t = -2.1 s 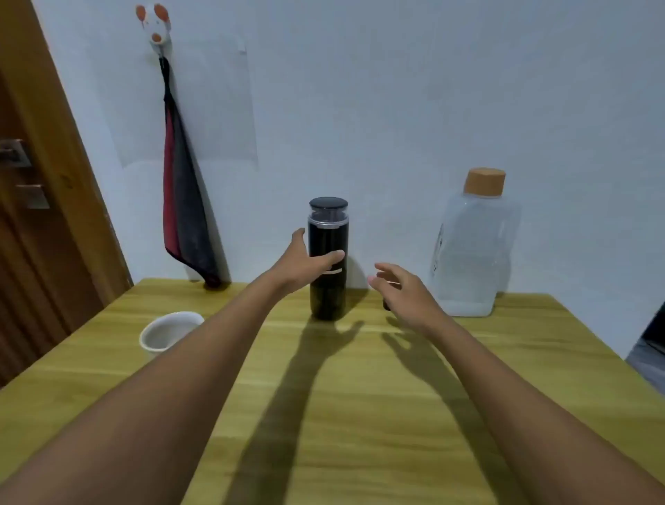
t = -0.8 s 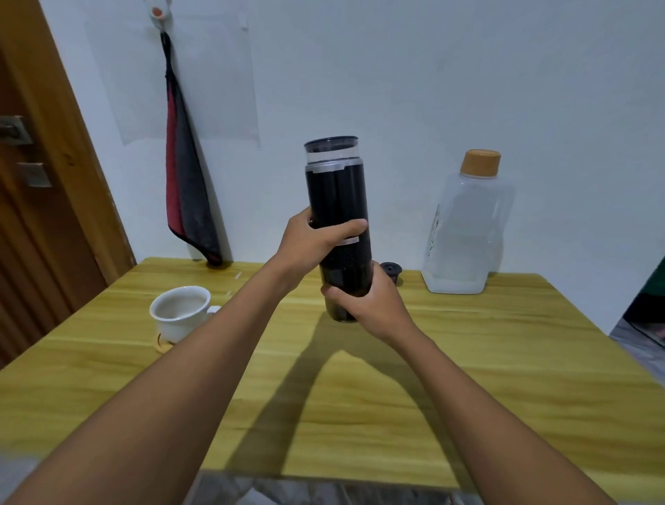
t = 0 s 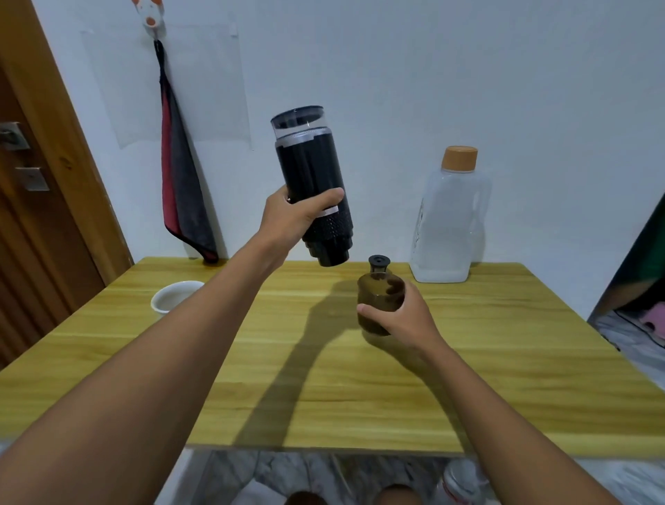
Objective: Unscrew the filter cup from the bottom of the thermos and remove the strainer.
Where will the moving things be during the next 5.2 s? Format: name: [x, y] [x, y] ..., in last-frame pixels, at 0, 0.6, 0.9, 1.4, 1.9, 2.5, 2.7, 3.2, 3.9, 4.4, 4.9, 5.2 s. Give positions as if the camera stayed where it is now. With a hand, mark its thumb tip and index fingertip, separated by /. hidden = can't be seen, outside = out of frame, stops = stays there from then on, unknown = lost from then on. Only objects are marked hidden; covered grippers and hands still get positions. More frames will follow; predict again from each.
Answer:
black thermos body: [312, 177] [308, 186] [302, 182] [286, 189] [286, 186] [298, 188] [292, 188] [270, 186] [303, 289] [300, 283] stops
translucent brown cup: [380, 302] [392, 320] stops
black filter cup: [329, 244] [328, 255] [334, 252] [324, 252] [327, 252] [335, 257] [331, 251] [351, 262] [366, 263] [360, 278] [345, 295] [342, 293]
round black thermos lid: [297, 116] [291, 126] [278, 125] [257, 136] [259, 133] [271, 134] [264, 133] [232, 132] [302, 244] stops
left hand: [341, 192]/[324, 186] [335, 200]/[324, 197] [329, 196]/[329, 204] [315, 196]/[310, 201] [316, 196]/[312, 201] [329, 199]/[321, 204] [322, 197]/[316, 201] [306, 188]/[289, 187] [321, 308]/[304, 283] [311, 288]/[277, 271] [354, 307]/[347, 298] [351, 304]/[350, 284]
right hand: [356, 309]/[379, 282] [383, 271]/[413, 240] [328, 263]/[339, 248] [323, 258]/[347, 245] [320, 260]/[348, 245] [314, 278]/[348, 251] [314, 266]/[350, 245] [328, 274]/[361, 242] [348, 278]/[378, 241] [337, 296]/[374, 256] [322, 316]/[360, 271] [360, 312]/[368, 268]

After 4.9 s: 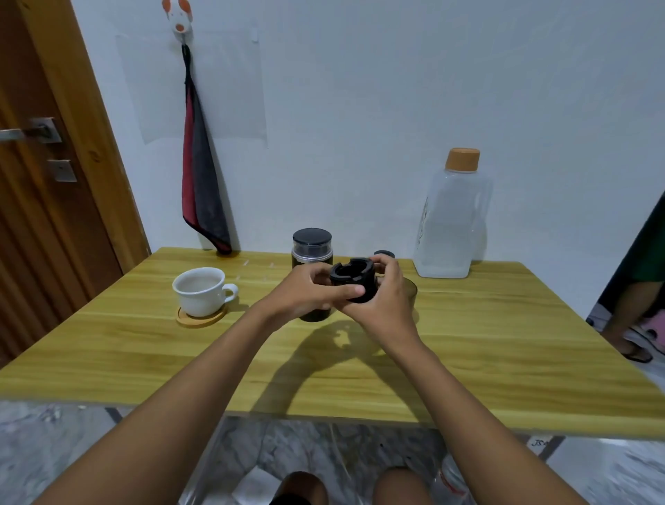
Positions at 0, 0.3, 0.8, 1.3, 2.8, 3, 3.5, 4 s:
black filter cup: [353, 279] [351, 278] [360, 276] [362, 277] [333, 323] [333, 328] [327, 336] [328, 339]
small black strainer: [384, 255] [384, 255] [384, 255] [381, 254] [328, 314] [327, 318] [320, 326] [322, 328]
left hand: [362, 289]/[355, 283] [358, 288]/[358, 271] [366, 285]/[362, 264] [367, 290]/[367, 268] [334, 333]/[338, 310] [335, 339]/[340, 314] [328, 347]/[333, 322] [318, 321]/[328, 322]
right hand: [332, 299]/[367, 259] [366, 295]/[374, 256] [385, 252]/[390, 244] [374, 260]/[382, 261] [337, 312]/[325, 298] [335, 314]/[325, 299] [331, 316]/[331, 306] [336, 308]/[328, 310]

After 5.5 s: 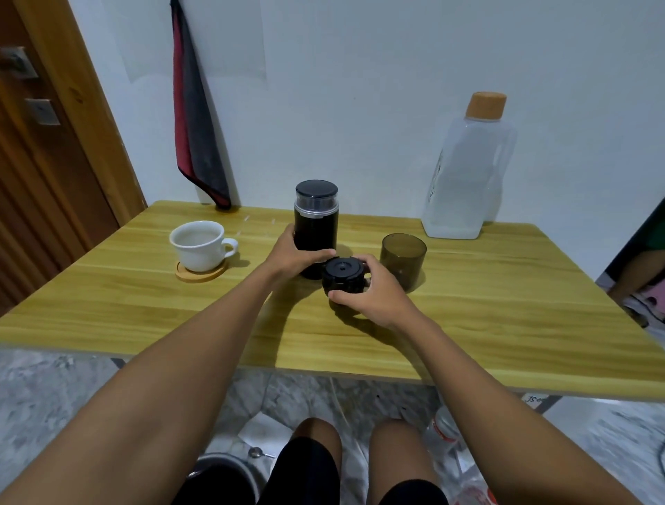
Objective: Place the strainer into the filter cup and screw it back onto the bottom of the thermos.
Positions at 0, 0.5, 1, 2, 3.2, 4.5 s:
black thermos body: [316, 231] [304, 193] [304, 173] [309, 147] [316, 137] [319, 130]
black filter cup: [344, 280] [347, 279] [335, 240] [340, 223] [353, 210] [363, 205]
round black thermos lid: [316, 188] [280, 143] [282, 119] [284, 91] [290, 81] [289, 75]
left hand: [334, 254]/[304, 228] [328, 200]/[311, 190] [330, 186]/[320, 182] [336, 162]/[331, 165] [348, 150]/[345, 158] [353, 145]/[349, 151]
right hand: [328, 294]/[347, 259] [332, 289]/[348, 259] [323, 245]/[351, 219] [354, 213]/[341, 218] [362, 206]/[349, 214] [382, 191]/[351, 209]

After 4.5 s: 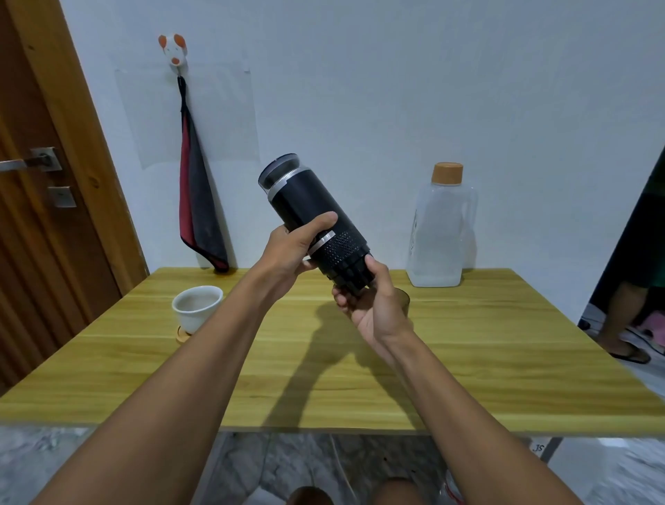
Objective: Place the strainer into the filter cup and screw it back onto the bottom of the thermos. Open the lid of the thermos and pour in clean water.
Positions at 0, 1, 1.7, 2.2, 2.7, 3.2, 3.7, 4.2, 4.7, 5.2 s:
black thermos body: [304, 207] [300, 211] [312, 202] [318, 207] [321, 215] [333, 256] [340, 267] stops
translucent brown cup: [401, 302] [357, 306] [348, 297] [346, 299] [344, 305] [337, 327] [341, 333] stops
black filter cup: [346, 267] [333, 263] [337, 262] [336, 264] [336, 272] [337, 305] hidden hidden hidden hidden
round black thermos lid: [279, 168] [275, 171] [291, 156] [299, 158] [306, 167] [330, 211] [340, 222] [336, 222] [333, 222] [339, 219]
left hand: [333, 218]/[331, 221] [328, 218]/[309, 213] [334, 221]/[331, 214] [336, 226]/[336, 217] [341, 232]/[337, 224] [355, 275]/[331, 250] [362, 286]/[334, 260] [356, 266]/[334, 244] stops
right hand: [360, 254]/[336, 270] [348, 320]/[359, 285] [348, 289]/[337, 281] [343, 291]/[336, 280] [338, 295]/[335, 288] [326, 319]/[338, 295] [372, 292]/[365, 283] [335, 229]/[333, 217] [335, 235]/[341, 224] [336, 222]/[336, 227]

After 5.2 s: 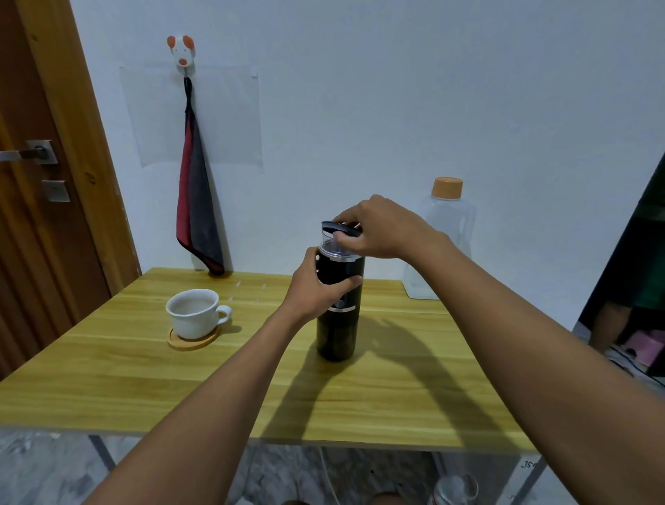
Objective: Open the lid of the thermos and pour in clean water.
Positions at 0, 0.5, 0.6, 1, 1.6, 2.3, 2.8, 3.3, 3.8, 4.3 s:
round black thermos lid: [341, 228] [389, 309] [385, 333] [377, 351] stops
clear plastic water jug: [445, 229] [445, 229] [445, 229] [445, 229] [445, 229] [445, 245] [462, 254] [482, 305] [477, 311] [473, 307]
orange jug cap: [447, 188] [447, 188] [447, 188] [447, 188] [447, 188] [444, 190] [458, 187] [477, 213] [468, 221] [465, 215]
left hand: [357, 278]/[333, 257] [357, 276]/[331, 253] [359, 277]/[331, 253] [358, 277]/[332, 252] [449, 210]/[421, 192] [452, 223]/[423, 209] [469, 224]/[437, 209] [487, 260]/[451, 241] [475, 272]/[438, 245] [475, 273]/[441, 252]
right hand: [339, 232]/[339, 236] [393, 313]/[380, 304] [387, 337]/[377, 331] [380, 365]/[371, 345] [454, 268]/[447, 261] [458, 233]/[462, 225] [480, 236]/[477, 231] [499, 276]/[494, 264] [510, 254]/[497, 247] [444, 219]/[467, 200]

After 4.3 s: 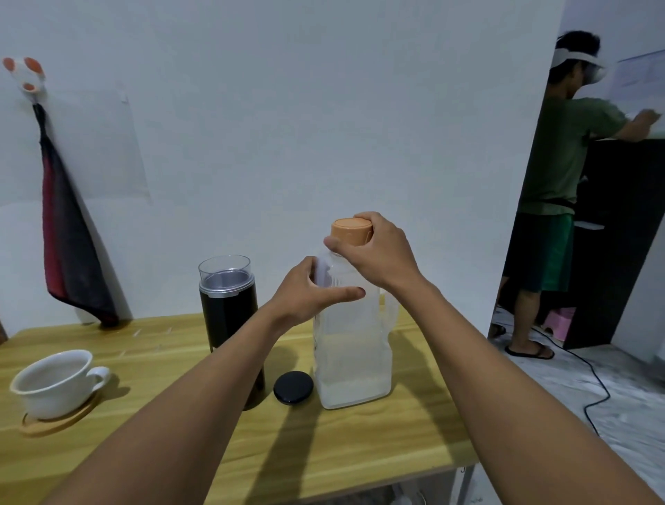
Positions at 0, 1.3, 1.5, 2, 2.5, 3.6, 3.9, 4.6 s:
orange jug cap: [351, 231] [350, 234] [351, 232] [350, 231] [351, 231] [421, 297] [410, 365] [410, 377]
right hand: [327, 237]/[354, 215] [340, 242]/[349, 214] [332, 247]/[348, 210] [327, 246]/[344, 211] [335, 246]/[344, 206] [401, 306]/[426, 279] [393, 379]/[414, 360] [390, 260]/[381, 284]

